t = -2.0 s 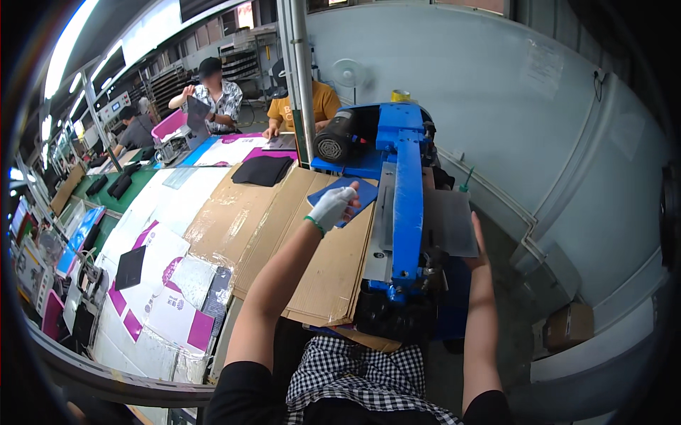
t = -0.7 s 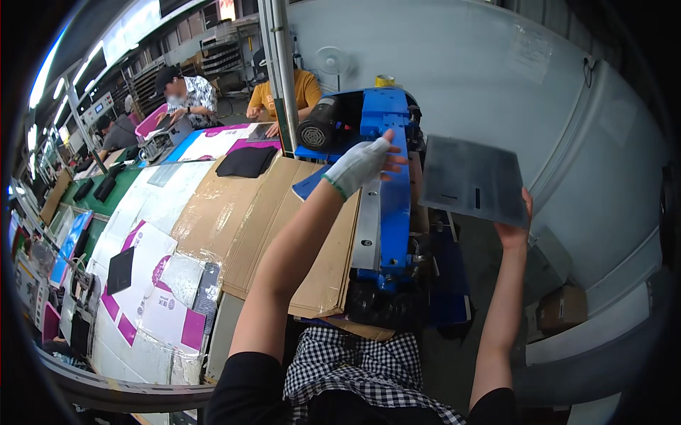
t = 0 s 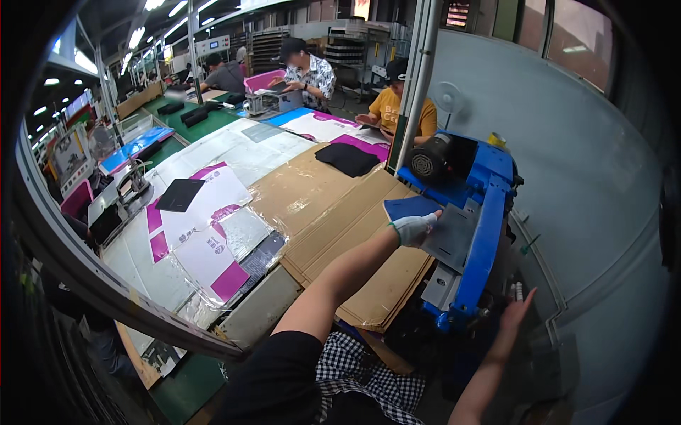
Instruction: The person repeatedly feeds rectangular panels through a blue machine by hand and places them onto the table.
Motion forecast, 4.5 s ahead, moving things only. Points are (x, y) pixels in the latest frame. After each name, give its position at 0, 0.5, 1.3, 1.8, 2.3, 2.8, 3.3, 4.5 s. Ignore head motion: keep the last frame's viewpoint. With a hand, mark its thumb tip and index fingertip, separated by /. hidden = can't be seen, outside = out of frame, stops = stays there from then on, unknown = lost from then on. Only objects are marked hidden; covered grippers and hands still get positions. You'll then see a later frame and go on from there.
dark gray slotted panel: (454, 238) (388, 185) (295, 122) stops
dark gray ribbed panel: hidden hidden hidden hidden (315, 231) (318, 236) (326, 218) (526, 274)
left hand: (437, 213)/(434, 224) (344, 170)/(343, 173) (382, 228)/(379, 234) (402, 277)/(402, 284) (384, 264)/(385, 265) (294, 208)/(284, 206) (303, 200)/(307, 191) (436, 194)/(437, 211)
right hand: (533, 290)/(515, 280) (521, 275)/(515, 257) (495, 283)/(499, 272) (498, 282)/(503, 271) (505, 283)/(515, 266) (506, 285)/(508, 277) (526, 266)/(520, 244) (555, 287)/(545, 282)

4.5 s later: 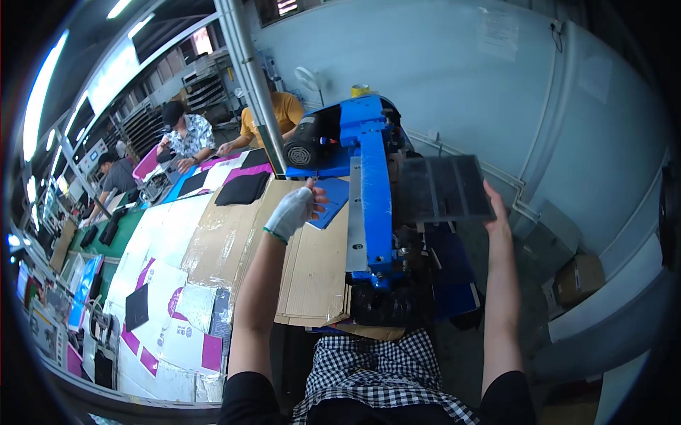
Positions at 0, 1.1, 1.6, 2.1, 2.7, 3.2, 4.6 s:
dark gray ribbed panel: (445, 188) (299, 178) (456, 166) (423, 198) (332, 204) (117, 188) (148, 225)
left hand: (312, 178)/(322, 191) (262, 175)/(272, 176) (377, 143)/(384, 158) (329, 174)/(339, 184) (305, 199)/(308, 201) (139, 196)/(134, 201) (350, 255)/(352, 262)
right hand: (484, 180)/(471, 182) (448, 185)/(436, 185) (508, 165)/(489, 158) (456, 185)/(436, 184) (452, 179)/(430, 175) (385, 222)/(390, 203) (388, 221)/(393, 209)

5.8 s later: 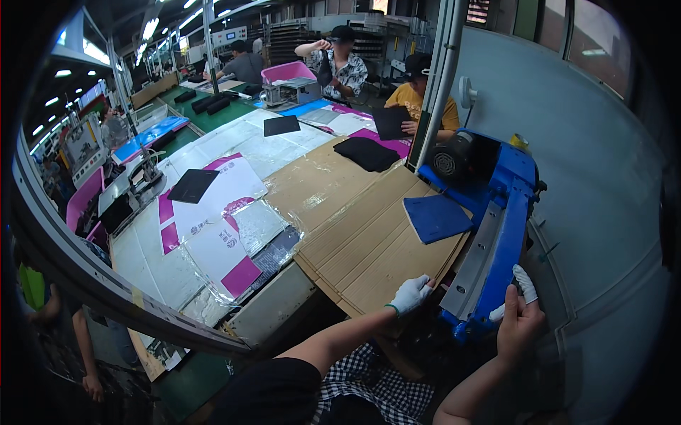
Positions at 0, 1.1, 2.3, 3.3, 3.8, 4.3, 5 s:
dark gray slotted panel: hidden (357, 252) (354, 226) (558, 288) (522, 285) (466, 239) (551, 255)
left hand: (433, 282)/(428, 288) (412, 271)/(411, 272) (419, 201)/(424, 192) (488, 186)/(482, 203) (465, 216)/(458, 232) (454, 212)/(449, 222) (534, 204)/(526, 219)
right hand: (512, 288)/(513, 283) (514, 290)/(520, 276) (512, 263)/(514, 256) (583, 312)/(589, 299) (545, 289)/(531, 277) (544, 297)/(530, 289) (589, 293)/(581, 276)

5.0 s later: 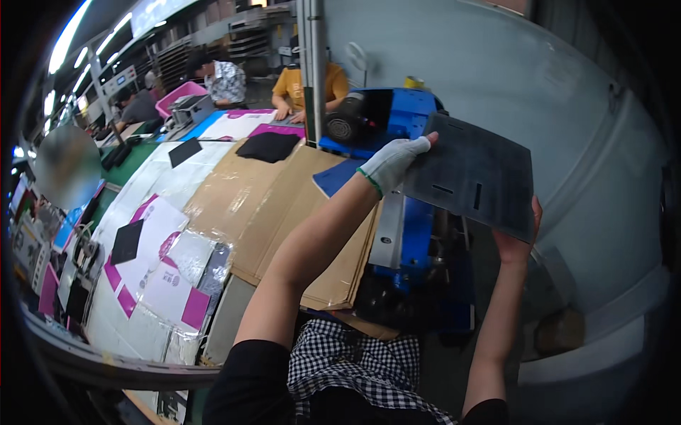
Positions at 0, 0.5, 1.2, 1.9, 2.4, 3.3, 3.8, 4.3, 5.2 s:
dark gray slotted panel: (471, 177) (472, 214) (384, 184) (136, 154) (152, 190) stops
left hand: (432, 134)/(433, 152) (381, 150)/(385, 169) (344, 163)/(347, 174) (153, 149)/(141, 152) (355, 236)/(355, 249) (343, 233)/(345, 244) (338, 237)/(342, 245) (339, 236)/(342, 246) (333, 235)/(337, 240)
right hand: (532, 200)/(516, 186) (506, 220)/(492, 209) (493, 208)/(470, 203) (446, 219)/(457, 193) (448, 216)/(457, 201) (450, 210)/(459, 192) (444, 214)/(452, 199) (461, 207)/(463, 194) (416, 208)/(423, 204)

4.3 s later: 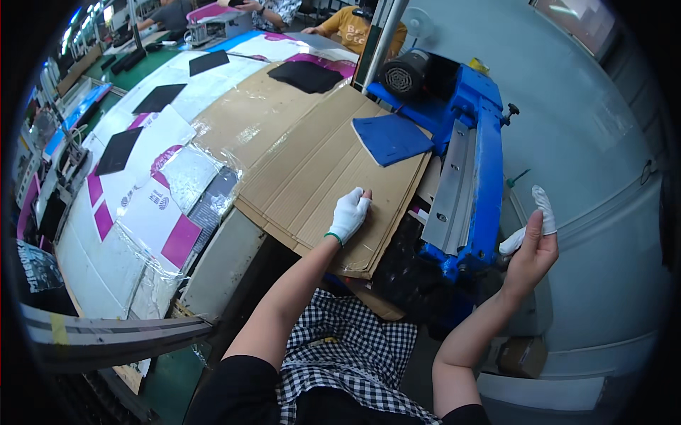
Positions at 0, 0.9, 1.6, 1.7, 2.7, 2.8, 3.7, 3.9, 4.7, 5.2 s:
left hand: (366, 193)/(365, 205) (363, 190)/(365, 198) (342, 181)/(348, 185) (326, 189)/(331, 193) (351, 236)/(362, 232) (355, 251)/(366, 247) (382, 273)/(381, 274) (372, 294)/(376, 294) (365, 307)/(372, 308) (363, 288)/(371, 284)
right hand: (537, 212)/(536, 198) (504, 196)/(503, 193) (494, 185)/(497, 180) (491, 202)/(508, 190) (498, 211)/(496, 190) (504, 210)/(499, 191) (501, 202)/(496, 194) (498, 193)/(496, 202) (497, 205)/(495, 206) (502, 196)/(502, 224)

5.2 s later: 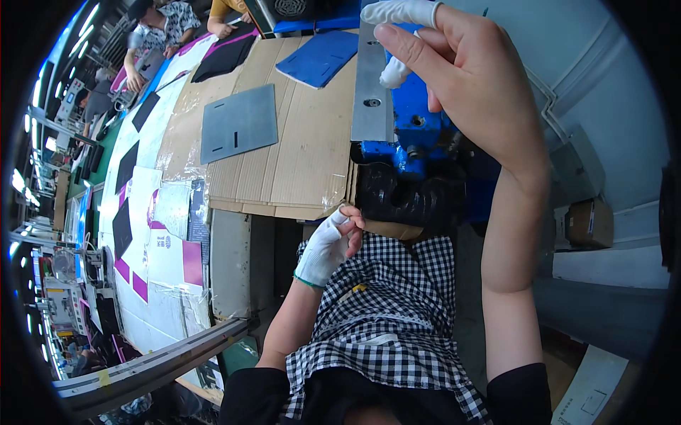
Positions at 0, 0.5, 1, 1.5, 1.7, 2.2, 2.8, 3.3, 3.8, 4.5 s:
dark gray slotted panel: (239, 123) (239, 123) (245, 123) (215, 119) (236, 46) (524, 11) (472, 58) (351, 48) outside (493, 50)
left hand: (349, 221)/(356, 213) (252, 158)/(246, 151) (213, 129)/(211, 139) (188, 124)/(188, 115) (169, 81)/(170, 70) outside (304, 16)/(322, 36) (315, 31)/(332, 48) outside/(253, 2) outside
right hand: (385, 30)/(420, 66) (407, 51)/(410, 49) (437, 50)/(432, 30) (438, 23)/outside outside (597, 54)/(569, 38) (520, 59)/(496, 49) (496, 59)/(483, 63) (491, 30)/(468, 29) (549, 67)/(533, 52)

